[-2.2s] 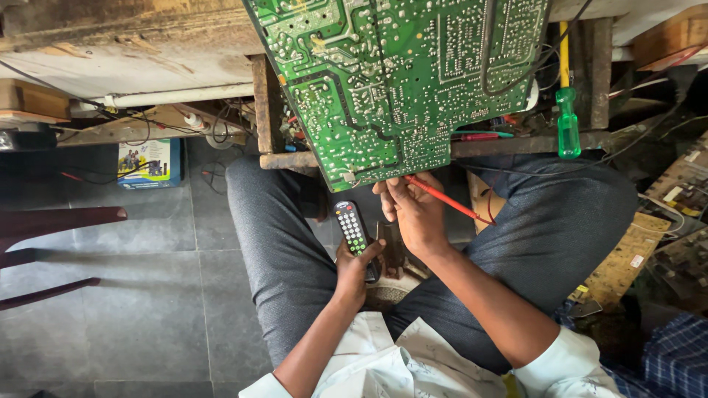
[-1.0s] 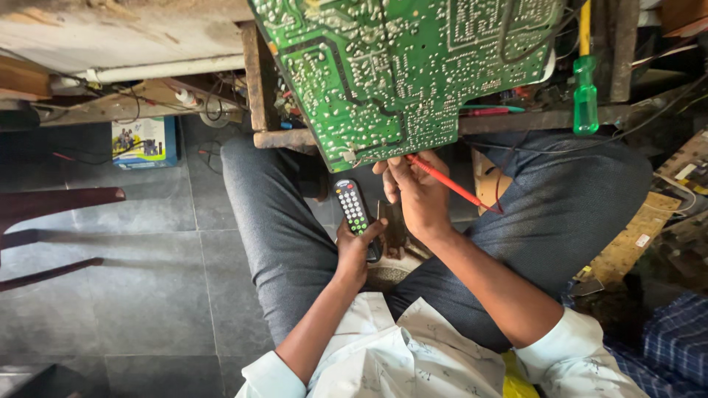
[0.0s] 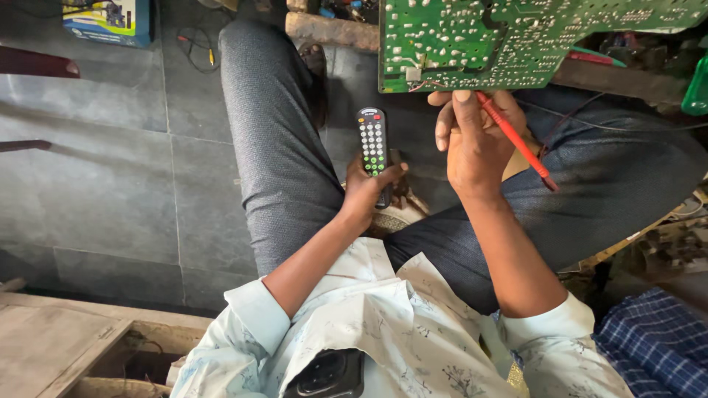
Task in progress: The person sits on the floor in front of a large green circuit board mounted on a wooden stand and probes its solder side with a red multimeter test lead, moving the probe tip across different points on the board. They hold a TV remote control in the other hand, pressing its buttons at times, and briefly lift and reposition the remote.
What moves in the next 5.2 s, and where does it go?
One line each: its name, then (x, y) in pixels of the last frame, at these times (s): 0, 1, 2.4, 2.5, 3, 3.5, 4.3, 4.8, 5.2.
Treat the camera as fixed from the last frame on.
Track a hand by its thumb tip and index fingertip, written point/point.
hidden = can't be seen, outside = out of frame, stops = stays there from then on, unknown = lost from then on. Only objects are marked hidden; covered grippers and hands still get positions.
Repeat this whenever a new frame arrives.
red multimeter test probe: (511, 134) (498, 140) (499, 147) (499, 149) (498, 151) (489, 139) (487, 135) stops
right hand: (461, 88)/(458, 86) (461, 94)/(456, 95) (482, 114)/(462, 98) (476, 117)/(466, 102) (482, 131)/(465, 114) (489, 129)/(483, 111) (485, 122)/(480, 106) stops

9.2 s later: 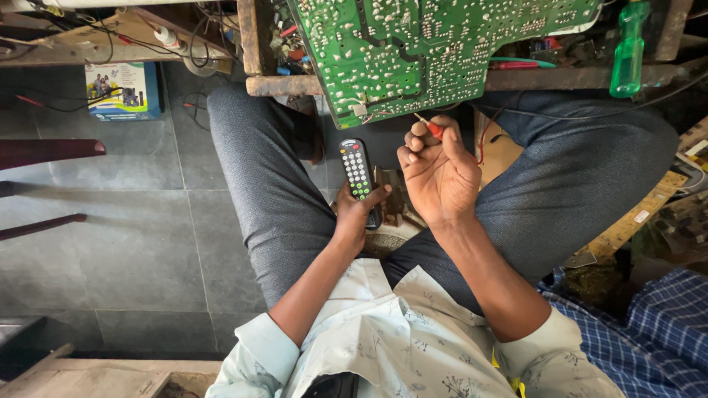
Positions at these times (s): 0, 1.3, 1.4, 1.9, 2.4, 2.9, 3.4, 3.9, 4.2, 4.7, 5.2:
red multimeter test probe: (449, 143) (476, 140) (475, 140) (477, 140) (470, 140) (465, 138) (461, 137) (456, 137) stops
right hand: (453, 133)/(439, 123) (472, 131)/(463, 119) (471, 131)/(462, 121) (474, 130)/(465, 121) (467, 133)/(457, 118) (460, 131)/(453, 118) (455, 131)/(448, 118) (451, 131)/(444, 116) stops

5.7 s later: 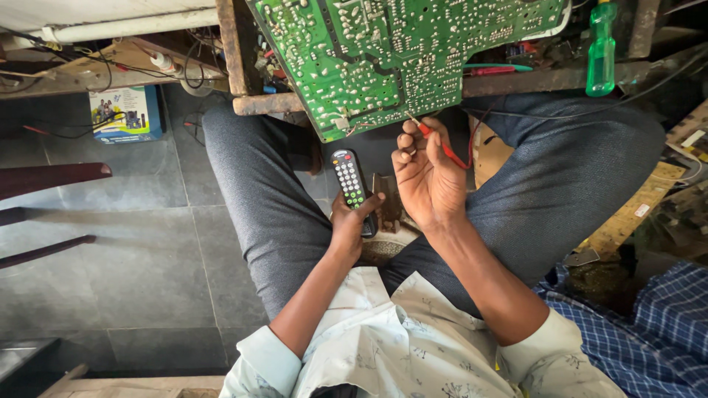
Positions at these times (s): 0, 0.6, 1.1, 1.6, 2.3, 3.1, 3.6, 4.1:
red multimeter test probe: (439, 144) (437, 145) (432, 145) (455, 139) (468, 132) (439, 142) stops
right hand: (439, 136)/(429, 123) (434, 139)/(425, 124) (430, 141)/(421, 123) (439, 135)/(434, 119) (447, 126)/(443, 116) (437, 129)/(420, 109) (434, 136)/(423, 116) (429, 141)/(422, 121)

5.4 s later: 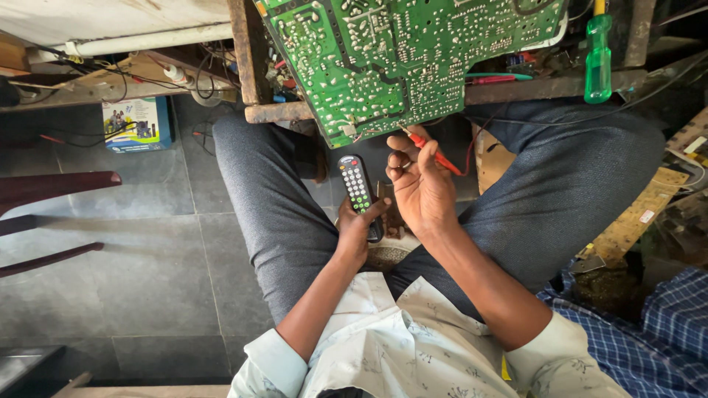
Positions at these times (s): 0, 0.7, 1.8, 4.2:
black TV remote control: (360, 196) (359, 195) (249, 190) hidden
red multimeter test probe: (433, 153) (429, 154) (370, 144) (410, 193)
left hand: (388, 200)/(377, 191) (388, 200)/(377, 191) (272, 177)/(262, 184) unknown
right hand: (435, 140)/(409, 122) (435, 140)/(405, 123) (373, 125)/(352, 123) (385, 198)/(378, 183)

